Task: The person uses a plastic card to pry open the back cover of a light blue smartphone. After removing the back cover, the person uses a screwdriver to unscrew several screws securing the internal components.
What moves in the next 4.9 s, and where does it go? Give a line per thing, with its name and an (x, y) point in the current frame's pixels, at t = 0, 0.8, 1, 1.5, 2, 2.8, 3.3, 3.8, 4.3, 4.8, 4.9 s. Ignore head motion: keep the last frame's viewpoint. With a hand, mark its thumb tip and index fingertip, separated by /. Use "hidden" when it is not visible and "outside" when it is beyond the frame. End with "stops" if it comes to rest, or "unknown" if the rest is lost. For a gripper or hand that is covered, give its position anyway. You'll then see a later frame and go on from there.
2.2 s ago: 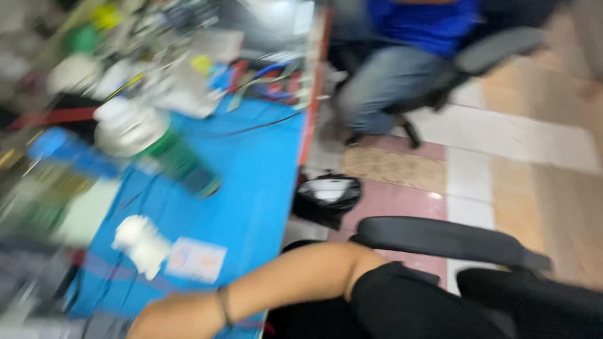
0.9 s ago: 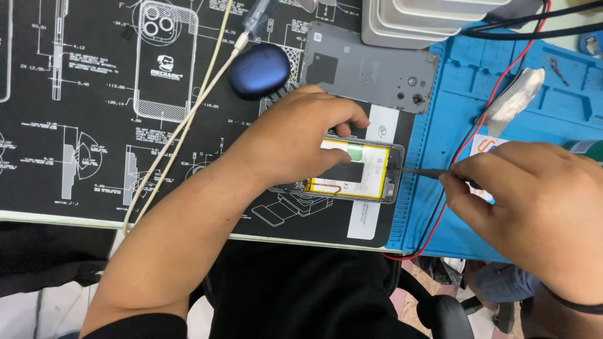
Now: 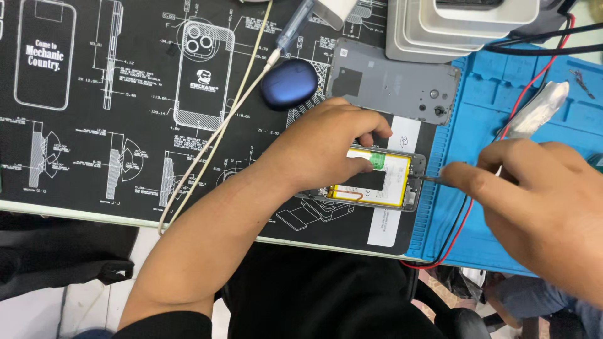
dark metal precision screwdriver: (435, 179) (466, 190) (464, 190) (456, 190) (447, 191) (433, 187) (464, 189) (469, 199) (456, 201) (456, 196) (461, 196)
right hand: (473, 201)/(459, 162) (477, 201)/(485, 183) (472, 196)/(481, 183) (466, 195)/(473, 185) (454, 205)/(471, 199) (463, 203)/(451, 165) (492, 209)/(478, 195) (487, 209)/(487, 195) (496, 262)/(463, 199) (491, 207)/(461, 179) (480, 220)/(468, 179)

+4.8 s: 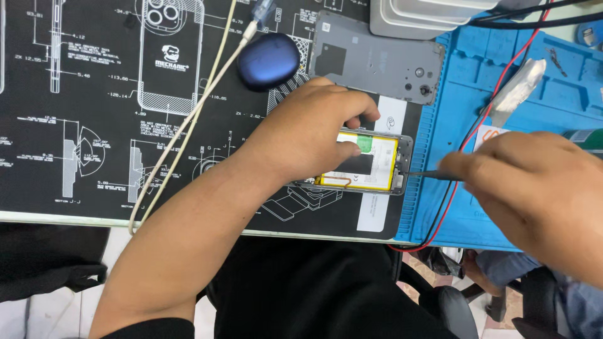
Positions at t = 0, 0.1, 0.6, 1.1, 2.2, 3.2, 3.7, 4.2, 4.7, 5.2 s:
dark metal precision screwdriver: (440, 175) (444, 175) (462, 193) (448, 201) (425, 197) (446, 202) (425, 199) (398, 196) (403, 196) (406, 192)
left hand: (353, 153)/(371, 118) (353, 152)/(371, 118) (354, 152)/(371, 119) (353, 154)/(370, 119) (354, 151)/(371, 118) (354, 154)/(372, 118) (349, 153)/(368, 121) (344, 151)/(360, 118) stops
right hand: (473, 184)/(445, 158) (462, 197)/(451, 158) (480, 204)/(476, 190) (466, 213)/(467, 201) (468, 225)/(438, 188) (456, 213)/(465, 206) (436, 209)/(454, 205) (412, 220)/(411, 201) (417, 225)/(419, 208) (432, 224)/(377, 185)

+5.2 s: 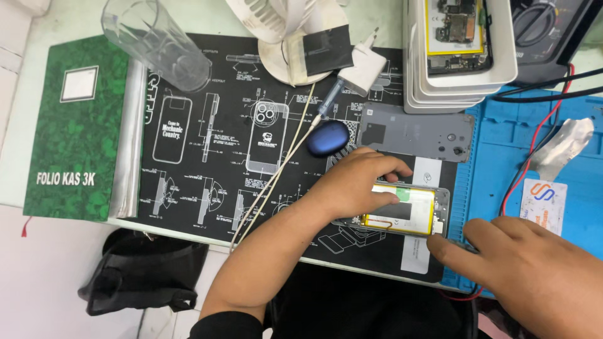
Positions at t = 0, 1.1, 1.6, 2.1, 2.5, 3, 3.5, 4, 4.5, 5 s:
dark metal precision screwdriver: (462, 245) hidden (426, 231) (472, 184) (470, 187) (384, 168) (360, 172) (355, 174) (351, 176) (347, 177)
opened smartphone with exposed battery: (392, 207) (387, 208) (373, 205) (368, 206) stops
left hand: (394, 203)/(405, 174) (372, 236)/(412, 184) (371, 237)/(390, 181) (402, 201)/(403, 178) (373, 181)/(367, 156) (349, 234)/(311, 159) (350, 235)/(314, 163) stops
right hand: (494, 281)/(430, 236) (495, 279)/(430, 224) (454, 251)/(435, 229) (484, 187)/(484, 177) (496, 199)/(493, 184) (395, 174)/(398, 164) (372, 172)/(384, 169) (357, 176)/(368, 164) (349, 183)/(325, 160) (357, 184)/(341, 161)

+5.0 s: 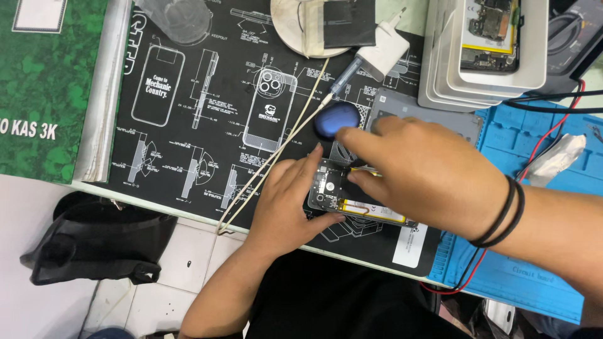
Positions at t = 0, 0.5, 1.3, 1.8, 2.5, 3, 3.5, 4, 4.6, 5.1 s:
dark metal precision screwdriver: (354, 164) (408, 170) (524, 158) (360, 162) hidden hidden (394, 154) (370, 164) (351, 162) hidden
left hand: (342, 221)/(317, 147) (346, 192)/(343, 172) (400, 139)/(401, 127) (347, 221)/(301, 144) (349, 219)/(303, 145) (349, 220)/(304, 146) (336, 193)/(302, 127) (340, 218)/(301, 130) (344, 216)/(305, 138) (343, 217)/(305, 139)
right hand: (365, 172)/(351, 146) (419, 176)/(418, 156) (532, 163)/(546, 154) (364, 164)/(372, 153) (343, 158)/(342, 149) (331, 146)/(310, 126) (404, 164)/(400, 142) (373, 169)/(379, 157) (351, 165)/(354, 154) (332, 172)/(350, 164)

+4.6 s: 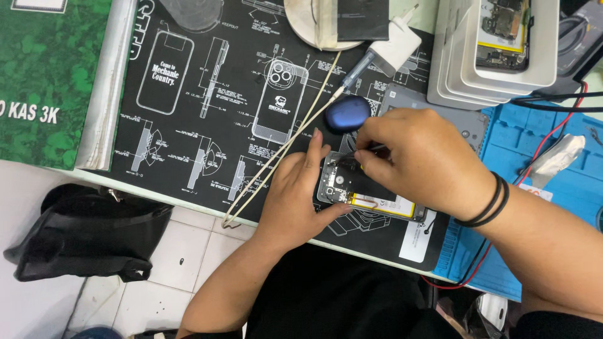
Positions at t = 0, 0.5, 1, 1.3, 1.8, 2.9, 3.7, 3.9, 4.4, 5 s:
dark metal precision screwdriver: (362, 155) hidden hidden hidden (405, 160) hidden (443, 157) (518, 148) (469, 180) (385, 183)
opened smartphone with exposed battery: (367, 190) (360, 198) (347, 194) (363, 197) (373, 189) (342, 193) (380, 191) (380, 191) (380, 191) (369, 187)
left hand: (349, 210)/(314, 130) (348, 211)/(315, 131) (348, 211)/(320, 138) (347, 211)/(315, 132) (341, 213)/(332, 130) (344, 213)/(323, 138) (363, 170)/(365, 119) (395, 135)/(423, 89) (370, 184)/(351, 110) (348, 213)/(307, 147)
right hand: (362, 158)/(365, 147) (341, 165)/(359, 157) (337, 171)/(323, 135) (339, 164)/(334, 142) (407, 163)/(412, 149) (340, 177)/(330, 150) (453, 168)/(458, 146) (522, 156)/(538, 138) (482, 186)/(493, 178) (385, 188)/(397, 178)

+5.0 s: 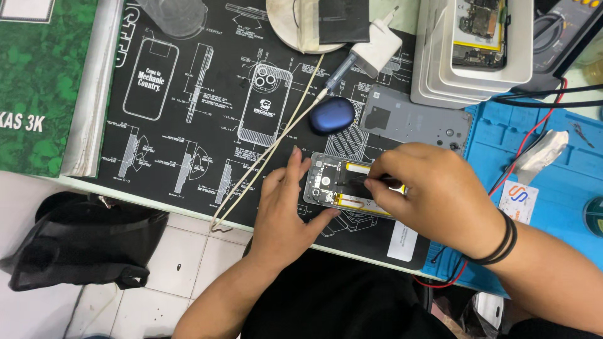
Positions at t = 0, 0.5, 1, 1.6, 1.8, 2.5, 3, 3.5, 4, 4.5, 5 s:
dark metal precision screwdriver: (369, 182) hidden hidden (388, 173) (431, 170) (478, 168) (364, 198) (355, 199) (348, 200) (340, 202) (386, 191)
opened smartphone with exposed battery: (356, 186) (332, 186) (337, 196) (360, 189) (371, 192) (371, 192) (354, 187) (352, 182) (334, 175) (345, 182) (359, 188)
left hand: (336, 213)/(293, 148) (335, 214)/(297, 149) (335, 212)/(298, 150) (337, 204)/(309, 141) (357, 184)/(356, 127) (381, 131)/(392, 73) (328, 211)/(290, 146) (320, 203)/(292, 145) (328, 216)/(294, 149) (329, 219)/(313, 165) (334, 216)/(329, 188)
right hand: (369, 187)/(380, 177) (341, 189)/(360, 181) (355, 193)/(322, 167) (400, 186)/(390, 162) (443, 185)/(442, 161) (478, 177)/(490, 163) (367, 207)/(374, 196) (346, 222)/(364, 215) (345, 210)/(337, 191) (356, 226)/(347, 198) (393, 205)/(390, 188)

